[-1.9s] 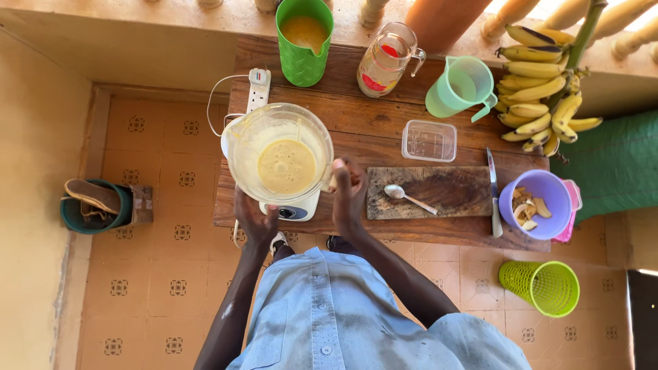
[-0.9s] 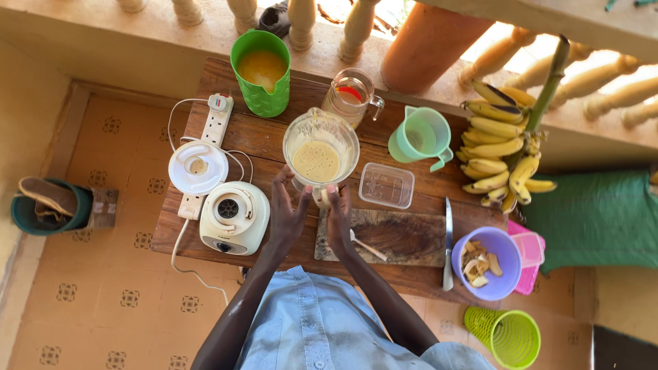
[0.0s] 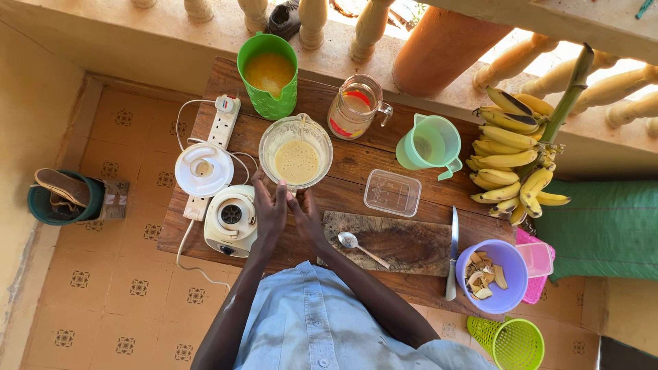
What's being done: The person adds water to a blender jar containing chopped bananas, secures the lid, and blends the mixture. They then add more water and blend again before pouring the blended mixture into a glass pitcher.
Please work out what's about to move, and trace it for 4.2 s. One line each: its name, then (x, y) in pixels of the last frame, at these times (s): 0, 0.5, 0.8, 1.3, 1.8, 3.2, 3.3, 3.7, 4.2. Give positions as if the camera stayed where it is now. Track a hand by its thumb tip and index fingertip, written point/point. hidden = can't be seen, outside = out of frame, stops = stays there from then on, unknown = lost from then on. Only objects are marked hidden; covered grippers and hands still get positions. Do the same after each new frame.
glass pitcher with red print: (354, 108) (354, 108) (354, 108) (354, 108) (357, 115) (348, 180) (346, 179) (348, 187) (348, 194)
metal spoon: (362, 249) (362, 249) (362, 249) (362, 249) (362, 249) (362, 249) (362, 249) (366, 251) (401, 235)
left hand: (283, 180)/(266, 164) (262, 171)/(249, 154) (288, 176)/(266, 152) (363, 174)/(356, 144) (365, 186)/(351, 158) (347, 214)/(337, 201) (344, 212)/(336, 201) (343, 213)/(334, 208) (339, 219)/(332, 210)
right hand: (291, 197)/(295, 182) (276, 201)/(271, 194) (322, 191)/(315, 189) (376, 140)/(392, 118) (367, 132)/(380, 120) (365, 218)/(365, 214) (370, 232)/(373, 230) (382, 267)/(387, 260) (429, 253)/(430, 251)

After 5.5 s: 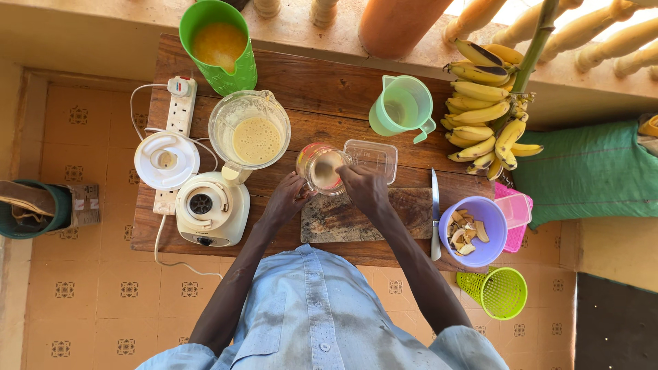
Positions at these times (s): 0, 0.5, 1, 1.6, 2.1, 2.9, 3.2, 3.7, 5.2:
clear blender jar: (251, 133) (251, 133) (251, 133) (251, 133) (251, 133) (251, 133) (251, 133) (251, 133) (234, 131)
glass pitcher with red print: (323, 168) (324, 167) (318, 161) (319, 158) (319, 158) (319, 158) (319, 158) (319, 158) (311, 158)
metal spoon: (333, 170) (335, 167) (334, 158) (340, 160) (355, 167) (359, 210) (354, 211) (343, 217) (343, 217)
left hand: (316, 195)/(301, 192) (316, 195)/(302, 192) (311, 187)/(297, 186) (301, 184)/(292, 174) (314, 183)/(309, 177) (330, 203)/(326, 195) (321, 202)/(317, 196) (266, 193)/(261, 186) (217, 159)/(200, 145)
right hand: (339, 171)/(339, 172) (344, 176)/(343, 173) (350, 183)/(349, 182) (363, 179)/(364, 180) (388, 187)/(391, 183) (387, 207)/(390, 207) (380, 208)/(388, 207) (324, 200)/(326, 198) (301, 183)/(329, 150)

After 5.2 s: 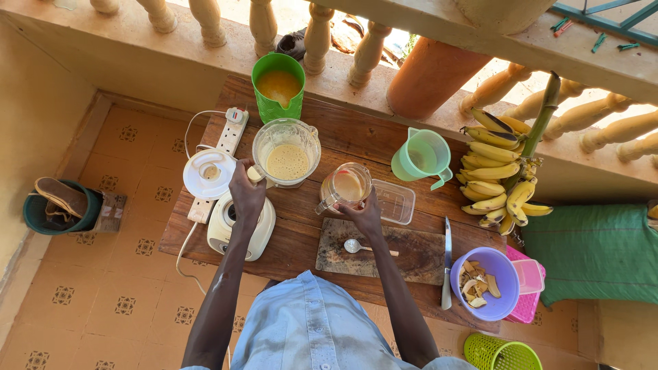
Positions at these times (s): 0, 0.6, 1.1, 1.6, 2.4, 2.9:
clear blender jar: (286, 154) (283, 151) (287, 160) (298, 159) (302, 155) (300, 151)
left hand: (265, 177)/(254, 162) (254, 161)/(248, 158) (255, 153)/(254, 150) (277, 141)/(280, 130) (295, 139)/(322, 120) (307, 133)/(333, 123)
right hand: (334, 208)/(361, 183) (336, 206)/(350, 172) (335, 208)/(352, 180) (340, 207)/(356, 184) (377, 183)/(378, 169) (376, 168)/(372, 156)

